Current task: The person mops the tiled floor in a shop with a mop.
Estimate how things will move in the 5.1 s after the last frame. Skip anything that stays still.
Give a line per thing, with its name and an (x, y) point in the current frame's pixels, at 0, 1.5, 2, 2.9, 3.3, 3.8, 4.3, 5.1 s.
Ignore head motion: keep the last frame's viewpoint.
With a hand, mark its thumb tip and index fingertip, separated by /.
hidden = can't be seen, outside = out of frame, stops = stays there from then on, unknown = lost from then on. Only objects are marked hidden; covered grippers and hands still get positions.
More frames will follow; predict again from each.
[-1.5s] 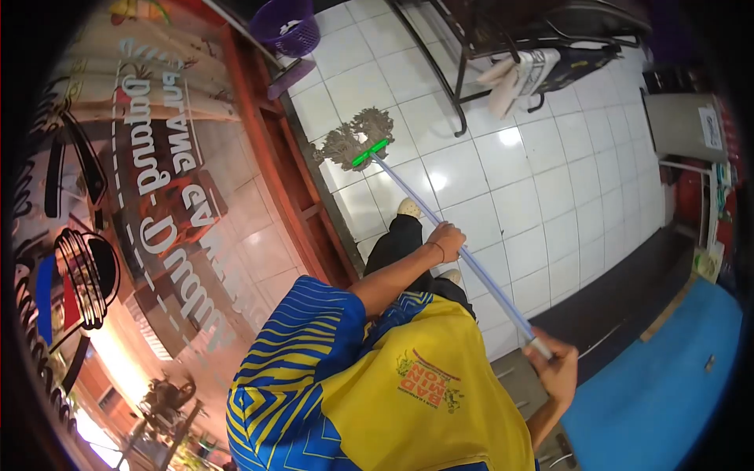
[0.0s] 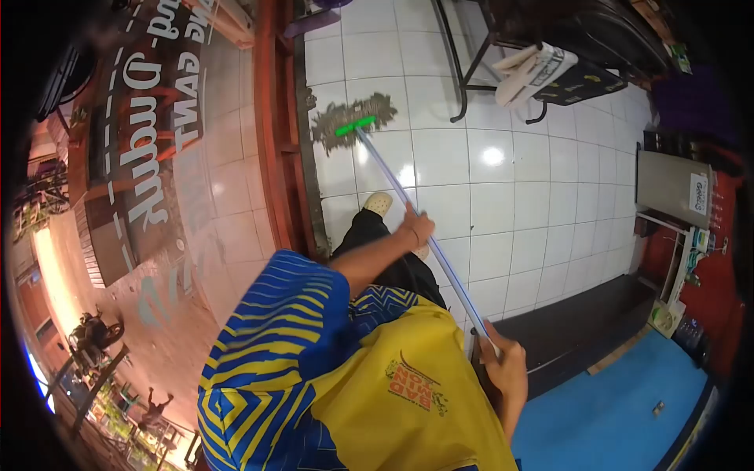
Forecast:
string mop with light blue handle and green clamp: (395, 184) (350, 107) (417, 210) (384, 121) (454, 236) (445, 159) (431, 109) (469, 218)
left hand: (421, 235)/(423, 232) (369, 154)/(371, 142) (437, 294)/(444, 284) (386, 175)/(394, 151) (453, 292)/(455, 283) (440, 228)/(451, 208) (428, 189)/(437, 163) (457, 291)/(464, 286)
right hand: (489, 341)/(491, 323) (414, 239)/(414, 222) (490, 394)/(494, 385) (414, 238)/(426, 228) (520, 403)/(512, 405) (482, 311)/(481, 309) (452, 235)/(447, 243) (485, 382)/(478, 375)

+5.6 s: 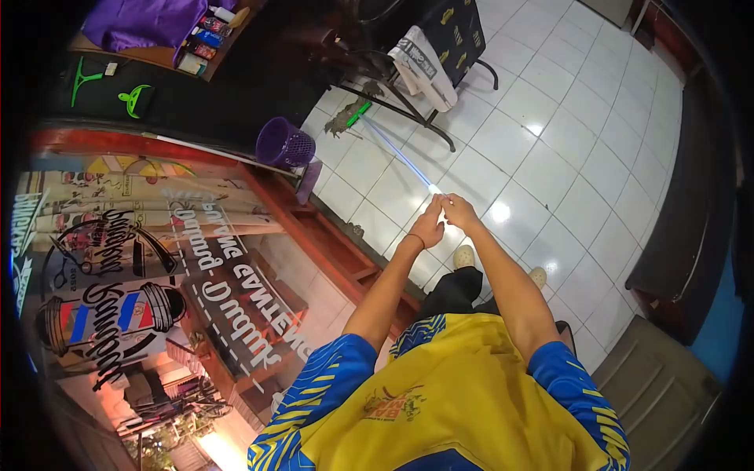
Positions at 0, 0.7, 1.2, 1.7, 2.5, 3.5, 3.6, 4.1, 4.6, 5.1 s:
string mop with light blue handle and green clamp: (398, 154) (496, 246) (437, 176) (487, 218) (475, 221) (509, 259) (500, 252) (405, 195) (534, 232) (590, 262)
left hand: (442, 225)/(442, 195) (528, 315)/(530, 310) (477, 235)/(474, 208) (529, 271)/(543, 253) (524, 260)/(525, 246) (571, 346)/(574, 331) (564, 341)/(567, 328) (457, 245)/(454, 224) (572, 284)/(575, 271) (639, 319)/(641, 309)
right hand: (444, 198)/(443, 205) (572, 387)/(577, 398) (486, 240)/(498, 253) (607, 327)/(604, 334) (607, 310)/(594, 299) (603, 379)/(613, 365) (590, 376)/(598, 363) (467, 259)/(465, 237) (596, 301)/(595, 282) (670, 334)/(667, 323)

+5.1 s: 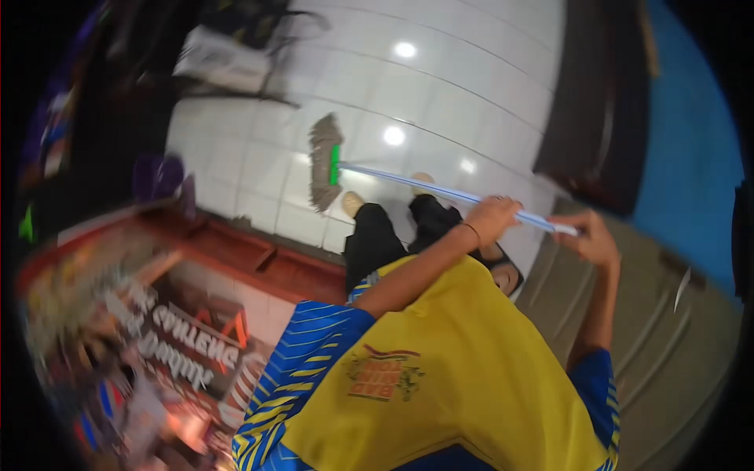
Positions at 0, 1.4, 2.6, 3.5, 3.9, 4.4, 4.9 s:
string mop with light blue handle and green clamp: (412, 183) (347, 209) (263, 233) (220, 254) (264, 252) (239, 248) (239, 251)
left hand: (515, 222)/(514, 211) (436, 202)/(431, 194) (324, 205)/(321, 199) (265, 221)/(258, 219) (327, 218)/(322, 213) (284, 222)/(282, 218) (287, 217)/(283, 217)
right hand: (559, 237)/(550, 223) (518, 236)/(508, 216) (332, 259)/(330, 231) (248, 264)/(245, 248) (285, 263)/(283, 236) (292, 255)/(291, 240) (280, 262)/(274, 242)

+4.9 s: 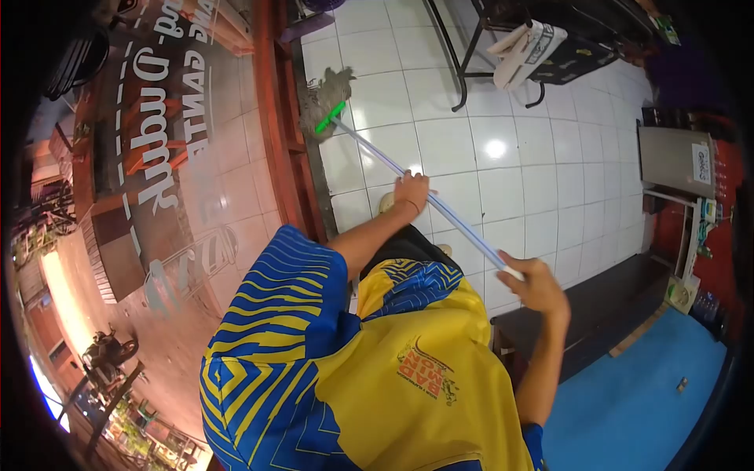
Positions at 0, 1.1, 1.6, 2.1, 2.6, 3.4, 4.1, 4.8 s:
string mop with light blue handle and green clamp: (385, 160) (392, 199) (379, 173) (340, 100) (406, 205) (354, 134) (428, 309) (397, 281)
left hand: (429, 191)/(422, 184) (449, 254)/(446, 240) (419, 222)/(421, 217) (373, 146)/(377, 123) (442, 256)/(443, 250) (384, 172)/(390, 156) (452, 332)/(451, 327) (427, 321)/(426, 321)
right hand: (503, 274)/(504, 252) (520, 333)/(520, 318) (477, 309)/(479, 294) (412, 195)/(415, 176) (525, 368)/(531, 344) (457, 252)/(457, 229) (521, 415)/(523, 402) (485, 399)/(485, 395)

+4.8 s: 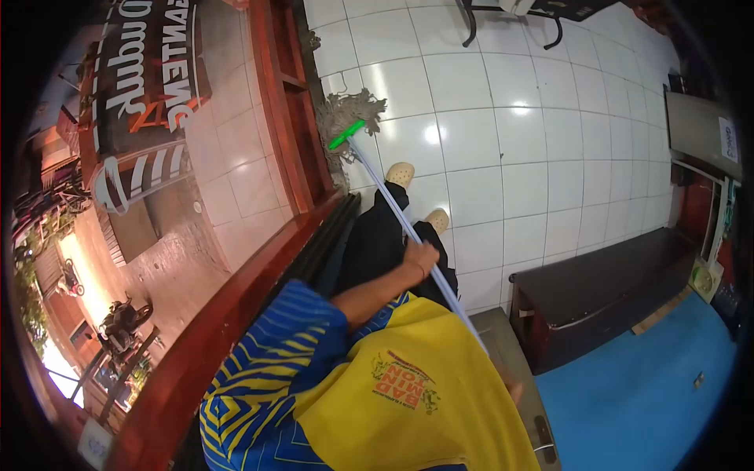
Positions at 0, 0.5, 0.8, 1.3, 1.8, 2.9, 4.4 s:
string mop with light blue handle and green clamp: (392, 204) (367, 130) (372, 125) (438, 244) (407, 114) (455, 121) (499, 171)
left hand: (428, 254)/(428, 256) (389, 185)/(391, 178) (392, 177)/(393, 163) (449, 310)/(452, 307) (406, 186)/(417, 162) (437, 172)/(446, 164) (460, 190)/(479, 165)
right hand: (494, 360)/(496, 355) (441, 290)/(444, 282) (441, 276)/(446, 262) (475, 408)/(479, 401) (423, 215)/(430, 204) (465, 230)/(461, 234) (498, 263)/(488, 263)

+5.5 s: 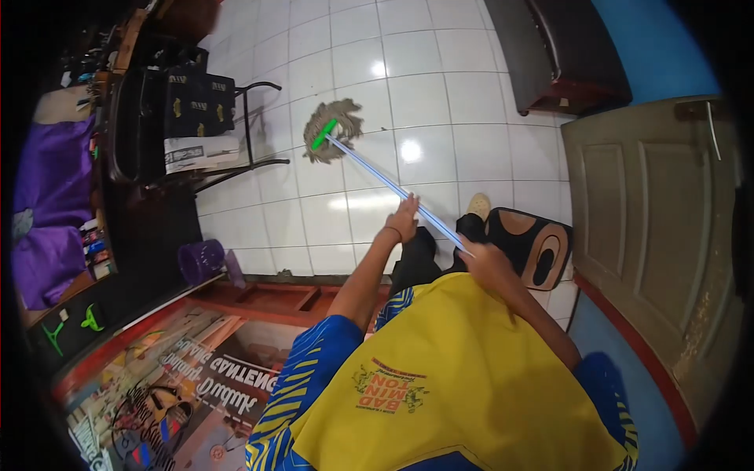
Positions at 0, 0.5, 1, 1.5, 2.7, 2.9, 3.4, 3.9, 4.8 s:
string mop with light blue handle and green clamp: (379, 177) (439, 171) (527, 206) (435, 183) (476, 192) (478, 187) (485, 204) (570, 224) (573, 169)
left hand: (417, 222)/(417, 196) (469, 215)/(461, 188) (541, 241)/(542, 232) (455, 212)/(444, 197) (439, 195)/(438, 188) (444, 195)/(441, 188) (443, 203)/(443, 193) (521, 219)/(522, 208) (546, 205)/(549, 172)
right hand: (463, 255)/(463, 236) (541, 257)/(539, 236) (642, 304)/(643, 287) (545, 266)/(543, 254) (579, 229)/(585, 242) (579, 228)/(586, 239) (576, 256)/(580, 262) (641, 318)/(643, 305) (594, 231)/(584, 232)

